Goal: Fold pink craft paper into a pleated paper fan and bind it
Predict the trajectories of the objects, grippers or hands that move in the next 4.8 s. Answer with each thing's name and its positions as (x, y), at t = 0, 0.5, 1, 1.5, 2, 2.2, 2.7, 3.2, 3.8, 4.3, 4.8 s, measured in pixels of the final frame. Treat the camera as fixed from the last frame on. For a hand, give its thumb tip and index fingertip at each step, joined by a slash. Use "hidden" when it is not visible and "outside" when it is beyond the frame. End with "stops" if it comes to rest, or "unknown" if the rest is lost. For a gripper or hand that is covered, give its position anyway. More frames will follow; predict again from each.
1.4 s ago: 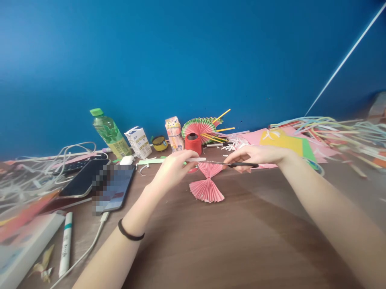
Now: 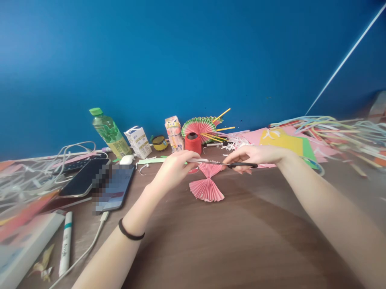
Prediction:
black-handled scissors: (233, 165) (232, 164) (232, 164) (233, 164) (233, 164) (233, 164) (233, 163) (232, 163) (234, 163) (242, 159) (243, 160)
white tape roll with red core: (192, 165) (192, 166) (192, 166) (192, 166) (192, 166) (192, 166) (192, 165) (190, 163) (190, 161) (187, 150) (192, 157)
left hand: (196, 164)/(200, 162) (198, 164)/(200, 162) (197, 163)/(200, 161) (197, 163)/(201, 162) (197, 164)/(200, 162) (197, 164)/(200, 161) (196, 163)/(199, 161) (196, 162)/(199, 161) (193, 161)/(197, 160) (184, 153)/(187, 145) (195, 156)/(193, 153)
right hand: (234, 169)/(222, 168) (234, 169)/(222, 167) (234, 169)/(222, 167) (234, 169)/(221, 167) (235, 168)/(222, 167) (234, 168)/(222, 167) (234, 169)/(223, 168) (234, 167)/(222, 167) (231, 169)/(226, 169) (246, 162)/(242, 161) (222, 150)/(216, 151)

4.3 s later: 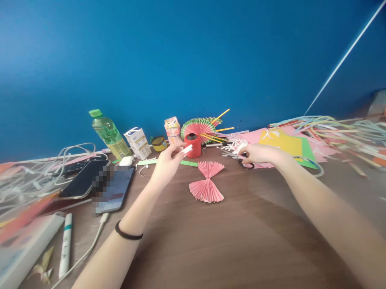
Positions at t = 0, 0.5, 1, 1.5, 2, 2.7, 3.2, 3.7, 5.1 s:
white tape roll with red core: (186, 151) (191, 158) (198, 161) (198, 162) (198, 163) (197, 160) stops
left hand: (183, 154)/(186, 146) (193, 157)/(192, 154) (201, 158)/(198, 161) (196, 154)/(198, 157) (204, 161)/(200, 160) (204, 165)/(202, 157) (200, 162)/(198, 154) (204, 167)/(201, 152) (199, 161)/(201, 147)
right hand: (245, 162)/(241, 161) (221, 151)/(215, 152) (203, 168)/(198, 156) (204, 165)/(195, 158) (207, 162)/(201, 161) (208, 164)/(205, 163) (206, 166)/(203, 164) (207, 165)/(201, 159) (206, 170)/(199, 161)

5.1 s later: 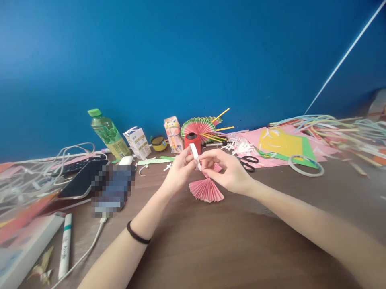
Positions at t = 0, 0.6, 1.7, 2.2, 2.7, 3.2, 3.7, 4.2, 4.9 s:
white tape roll with red core: (195, 157) (197, 157) (201, 160) (202, 162) (195, 160) (194, 160) (191, 160) (197, 162) (216, 174)
left hand: (199, 161)/(200, 146) (203, 164)/(203, 150) (202, 164)/(206, 151) (204, 161)/(206, 151) (202, 161)/(198, 156) (198, 160)/(196, 155) (192, 155)/(192, 153) (198, 162)/(205, 157) (206, 168)/(217, 167)
right hand: (206, 170)/(199, 161) (207, 167)/(201, 159) (210, 156)/(211, 147) (213, 153)/(214, 146) (205, 166)/(205, 164) (205, 168)/(204, 166) (206, 171)/(205, 168) (211, 159)/(212, 155) (228, 147)/(224, 136)

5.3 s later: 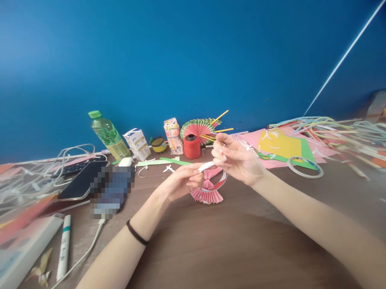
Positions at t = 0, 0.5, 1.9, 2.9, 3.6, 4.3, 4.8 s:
white tape roll with red core: (212, 177) (211, 174) hidden (181, 175) stops
pink pleated paper fan: (207, 182) (207, 182) (207, 181) (201, 169) (201, 171) (202, 171) (186, 164)
short strip of white tape: hidden hidden hidden (227, 184) (219, 187) (214, 165) (203, 203)
left hand: (203, 171)/(213, 170) (201, 170)/(213, 167) (189, 174)/(188, 176) (201, 178)/(194, 165) (207, 171)/(205, 166) (205, 168)/(207, 167) (201, 166)/(198, 165)
right hand: (223, 152)/(220, 139) (221, 150)/(219, 140) (214, 185)/(221, 185) (214, 164)/(204, 167) (210, 169)/(203, 162) (214, 160)/(208, 149) (200, 187)/(192, 178)

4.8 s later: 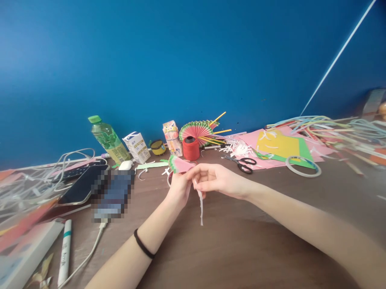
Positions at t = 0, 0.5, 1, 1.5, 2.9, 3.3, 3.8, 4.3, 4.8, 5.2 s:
pink pleated paper fan: (184, 166) (193, 160) (197, 164) (205, 165) (205, 174) (201, 161) stops
short strip of white tape: (201, 204) (208, 183) (216, 178) (223, 143) hidden (213, 165) (209, 171) (209, 173) stops
left hand: (199, 168)/(196, 167) (190, 160)/(194, 160) (201, 168)/(198, 161) (193, 158)/(207, 165) (206, 175)/(215, 180) (203, 169)/(209, 168) (203, 170)/(207, 171) (210, 183)/(209, 173) stops
right hand: (198, 188)/(190, 180) (203, 171)/(198, 165) (203, 161)/(199, 161) (206, 164)/(206, 161) (212, 161)/(204, 159) (216, 163)/(207, 143) (208, 171)/(202, 145) (209, 169)/(204, 148) stops

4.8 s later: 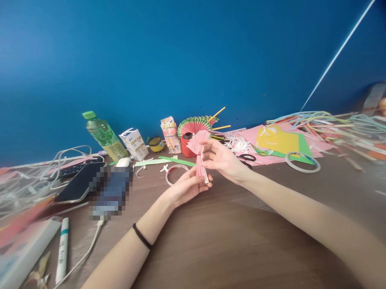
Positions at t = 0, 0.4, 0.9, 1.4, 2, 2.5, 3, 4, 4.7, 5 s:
right hand: (204, 164)/(201, 145) (204, 164)/(201, 145) (203, 165)/(200, 146) (204, 163)/(204, 144) (204, 163)/(203, 145) (204, 164)/(203, 145) (202, 164)/(202, 147) (202, 165)/(203, 149) (202, 167)/(200, 153) (203, 167)/(200, 153)

